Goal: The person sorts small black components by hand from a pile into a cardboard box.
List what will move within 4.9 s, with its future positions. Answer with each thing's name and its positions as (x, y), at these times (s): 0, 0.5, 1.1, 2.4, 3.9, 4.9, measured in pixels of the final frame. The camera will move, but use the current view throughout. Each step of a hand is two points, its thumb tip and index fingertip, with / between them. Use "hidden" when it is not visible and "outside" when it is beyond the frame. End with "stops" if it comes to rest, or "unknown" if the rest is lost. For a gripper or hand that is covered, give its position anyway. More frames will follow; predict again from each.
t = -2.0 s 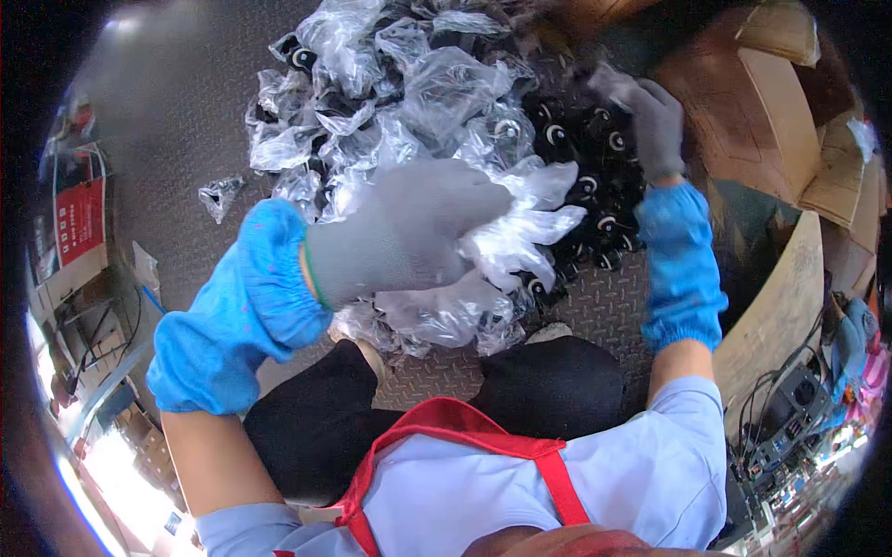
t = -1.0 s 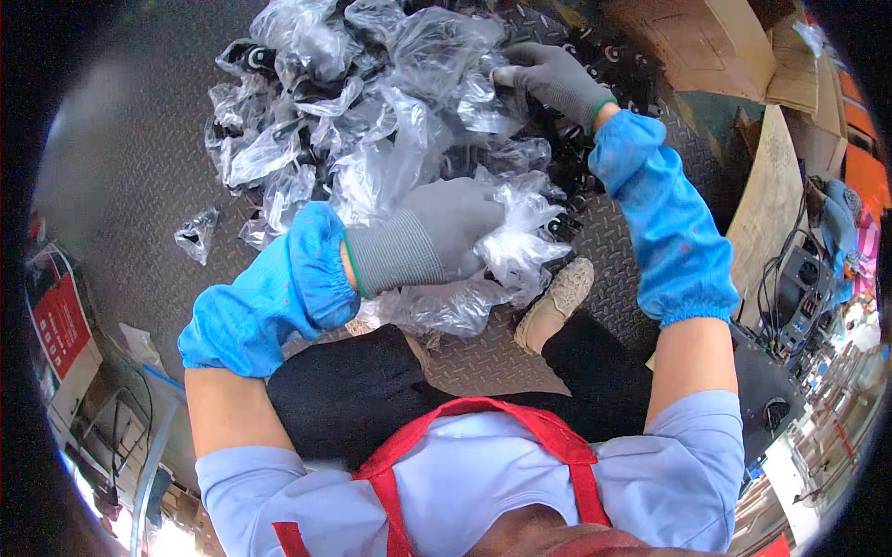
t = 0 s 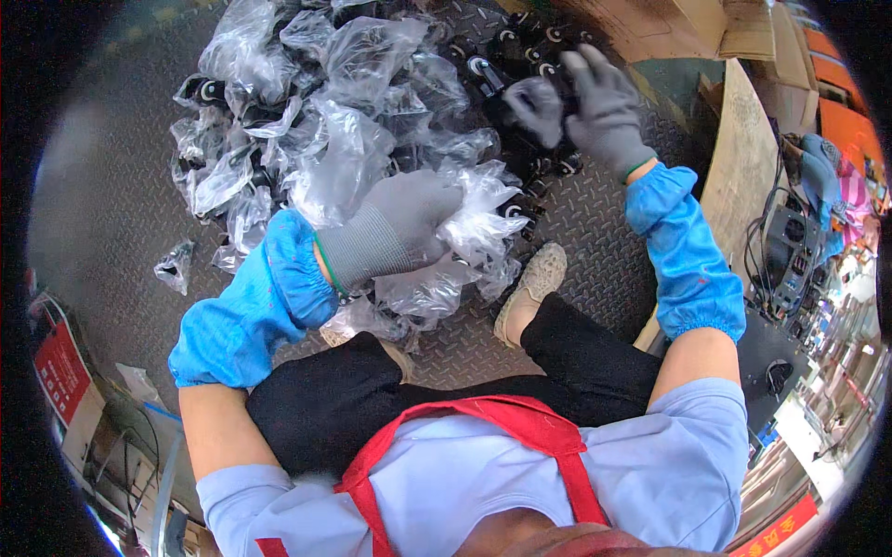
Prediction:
bunch of crumpled clear plastic bags: (482, 216) (486, 219) (490, 221) (497, 268) (475, 226) (474, 223)
small clear plastic bag: (535, 109) (515, 139) (557, 139) hidden hidden hidden
left hand: (444, 237)/(445, 216) (445, 240)/(450, 216) (447, 248)/(453, 223) (469, 276)/(483, 249) (459, 243)/(451, 219) (445, 245)/(444, 216)
right hand: (569, 110)/(571, 54) (542, 129)/(542, 117) (560, 123)/(571, 91) (487, 152)/(489, 128) (473, 121)/(482, 104) (469, 72)/(474, 49)

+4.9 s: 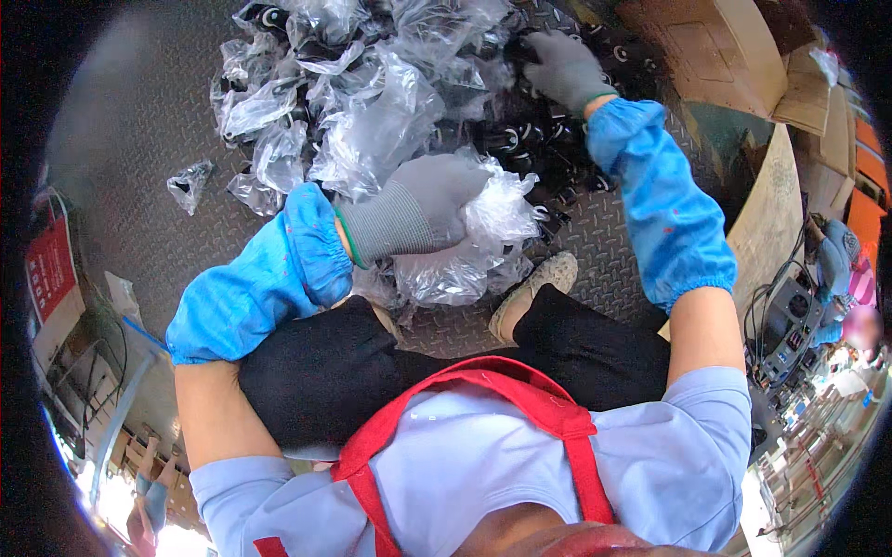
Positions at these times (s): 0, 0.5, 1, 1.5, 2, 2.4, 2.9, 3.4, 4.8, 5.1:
bunch of crumpled clear plastic bags: (502, 209) (499, 211) (516, 195) (503, 188) (520, 187) (505, 192) (515, 194) (520, 207) (516, 207) (524, 212)
small clear plastic bag: hidden (519, 94) (596, 82) hidden hidden hidden hidden hidden hidden hidden
small clear plastic bag: hidden hidden hidden hidden (490, 90) (496, 94) (595, 91) hidden hidden hidden
small clear plastic bag: hidden hidden hidden hidden hidden hidden hidden (496, 56) (496, 56) (548, 138)
left hand: (468, 223)/(473, 195) (468, 227)/(471, 200) (485, 223)/(494, 185) (493, 215)/(480, 190) (481, 196)/(507, 166) (460, 211)/(482, 176) (473, 215)/(492, 179) (473, 224)/(498, 187) (470, 225)/(500, 189) (473, 228)/(503, 194)
right hand: (528, 64)/(539, 44) (522, 106)/(528, 89) (624, 86)/(627, 86) (491, 77)/(512, 69) (525, 148)/(509, 143) (505, 82)/(517, 79) (621, 100)/(619, 105) (511, 78)/(524, 67) (595, 98)/(597, 90) (552, 148)/(547, 126)

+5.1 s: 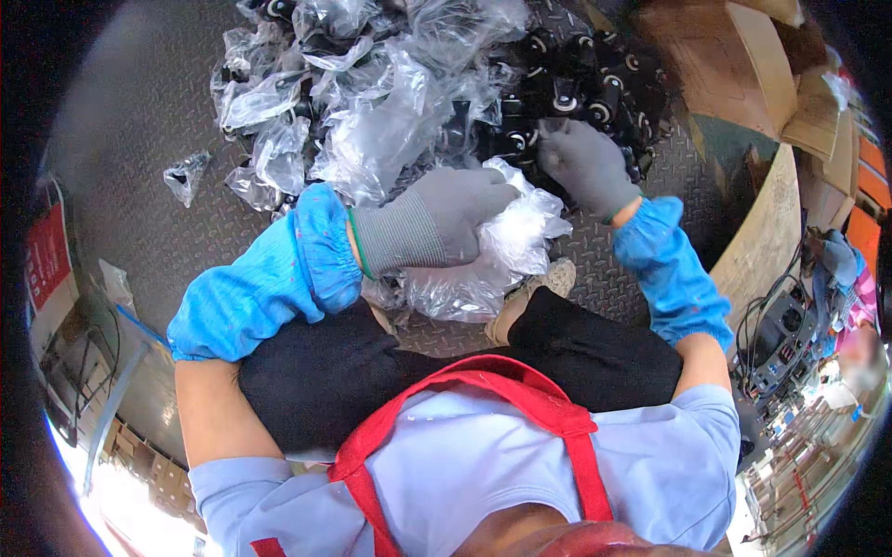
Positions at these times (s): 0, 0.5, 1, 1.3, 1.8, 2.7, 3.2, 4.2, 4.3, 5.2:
bunch of crumpled clear plastic bags: (524, 223) (513, 200) (506, 214) (511, 218) (511, 217) (536, 221) (509, 194) (497, 206) (498, 214) (529, 221)
small clear plastic bag: (549, 145) (519, 143) hidden hidden hidden hidden hidden hidden hidden hidden
small clear plastic bag: hidden hidden (508, 70) (618, 115) (604, 93) (551, 108) hidden hidden hidden hidden
small clear plastic bag: hidden hidden hidden (470, 34) (470, 34) (470, 34) (475, 40) (621, 58) (622, 95) (593, 104)
left hand: (472, 238)/(503, 204) (477, 212)/(497, 175) (463, 236)/(491, 208) (466, 241)/(492, 213) (461, 244)/(492, 217) (486, 243)/(513, 206) (461, 211)/(491, 169) (442, 219)/(474, 195) (448, 223)/(482, 200) (470, 231)/(509, 201)
right hand: (553, 155)/(549, 133) (550, 133)/(525, 122) (532, 83)/(534, 81) (648, 139)/(655, 133) (658, 79)/(652, 71) (600, 127)/(582, 123) (501, 56)/(516, 35) (648, 68)/(651, 59) (639, 125)/(645, 114) (613, 76)/(622, 67)

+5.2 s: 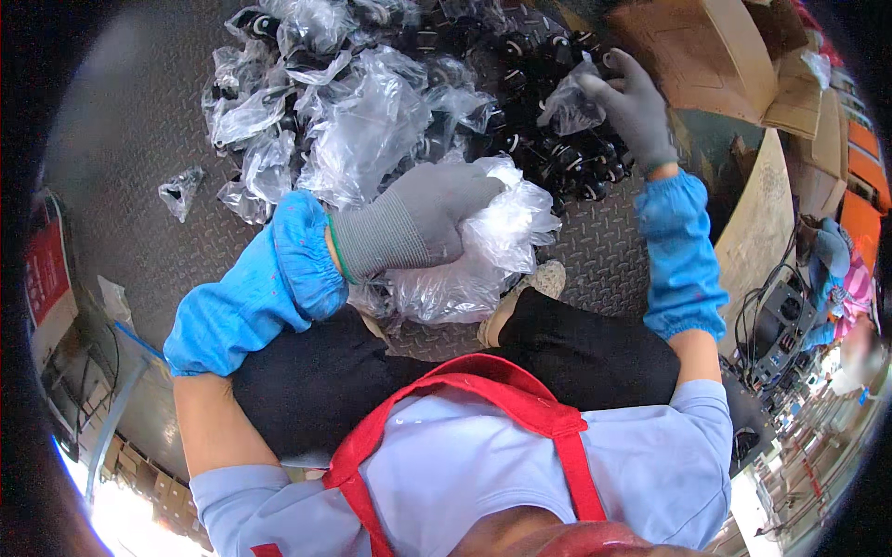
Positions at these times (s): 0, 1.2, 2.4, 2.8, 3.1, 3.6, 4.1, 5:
bunch of crumpled clear plastic bags: (511, 219) (486, 170) (511, 151) (500, 177) (516, 180) (502, 167) (485, 166) (480, 179)
small clear plastic bag: hidden (524, 18) (500, 99) hidden hidden hidden hidden hidden
small clear plastic bag: hidden hidden hidden (530, 18) (596, 57) (496, 110) hidden hidden
left hand: (454, 230)/(492, 199) (430, 203)/(447, 174) (460, 192)/(477, 147) (452, 215)/(468, 165) (471, 204)/(486, 162) (465, 196)/(470, 161) (448, 206)/(453, 172) (465, 205)/(467, 167)
right hand: (593, 75)/(603, 66) (554, 48)/(564, 50) (520, 35)/(523, 29) (539, 27)/(543, 26) (645, 83)/(641, 98) (509, 69)/(499, 62) (568, 16)/(563, 28) (488, 8)/(507, 2)

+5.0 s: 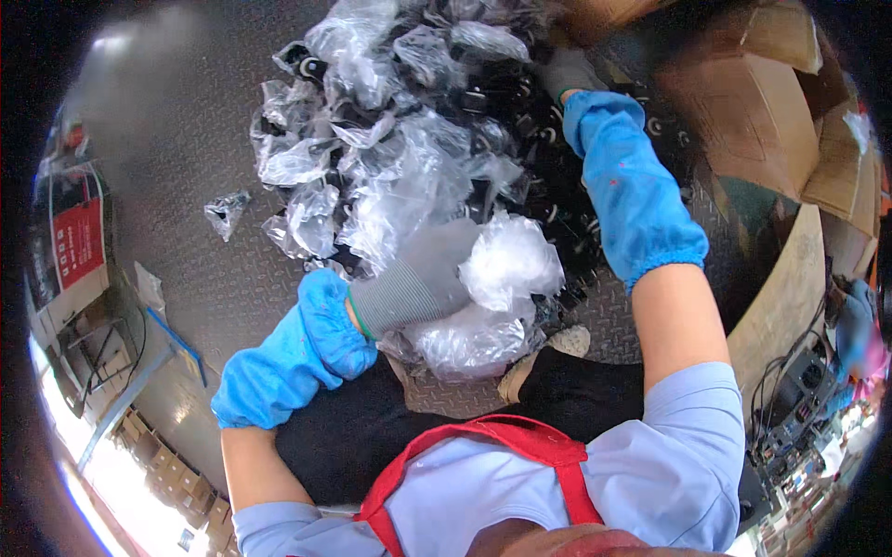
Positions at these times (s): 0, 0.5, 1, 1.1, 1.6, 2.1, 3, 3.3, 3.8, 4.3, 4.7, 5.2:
bunch of crumpled clear plastic bags: (510, 260) (523, 253) (532, 279) (533, 282) (536, 293) (541, 295) (514, 254) (490, 267) (519, 273) (513, 265) (503, 271) (516, 272)
small clear plastic bag: hidden (598, 123) (562, 151) (561, 145) (559, 172) (557, 168) hidden hidden hidden hidden hidden hidden
small clear plastic bag: hidden hidden hidden hidden hidden hidden hidden (543, 46) (618, 117) (499, 177) hidden hidden
small clear plastic bag: hidden hidden hidden hidden hidden hidden hidden hidden hidden hidden (523, 81) (607, 155)
left hand: (493, 286)/(498, 247) (499, 280)/(518, 225) (501, 293)/(520, 253) (491, 295)/(516, 252) (488, 305)/(516, 263) (491, 307)/(521, 269) (498, 287)/(513, 229) (474, 296)/(483, 244) (500, 296)/(514, 251) (496, 277)/(506, 226) (487, 299)/(501, 238) (493, 300)/(509, 241)
right hand: (533, 60)/(553, 53) (631, 151)/(626, 154) (567, 146)/(575, 95) (567, 145)/(574, 103) (572, 214)/(601, 167) (589, 170)/(590, 159) (547, 63)/(575, 46) (543, 50)/(566, 36) (645, 177)/(645, 135) (523, 198)/(520, 182) (539, 91)/(530, 73) (635, 153)/(647, 156)

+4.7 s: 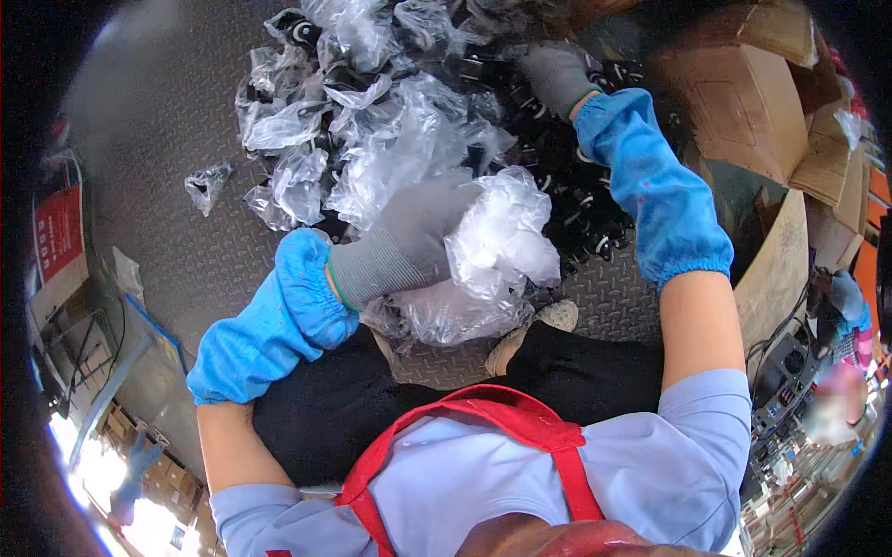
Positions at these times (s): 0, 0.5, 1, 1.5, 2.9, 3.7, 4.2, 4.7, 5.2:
bunch of crumpled clear plastic bags: (502, 234) (515, 235) (526, 257) (525, 265) (519, 271) (522, 283) (515, 283) (518, 287) (515, 304)
small clear plastic bag: (519, 56) (607, 125) (552, 113) (552, 114) hidden hidden hidden hidden hidden
small clear plastic bag: hidden hidden hidden hidden (499, 141) (484, 134) (592, 147) (547, 161) (525, 193)
left hand: (485, 263)/(500, 201) (491, 264)/(509, 203) (502, 282)/(517, 230) (485, 282)/(503, 242) (482, 287)/(505, 250) (486, 297)/(507, 266) (471, 297)/(504, 263) (476, 304)/(499, 270) (476, 290)/(503, 262)
right hand: (535, 66)/(526, 48) (634, 125)/(645, 129) (607, 121)/(628, 112) (595, 119)/(594, 116) (509, 88)/(522, 86) (480, 136)/(499, 123) (580, 204)/(589, 190) (555, 166)/(573, 116) (528, 248)/(517, 228)

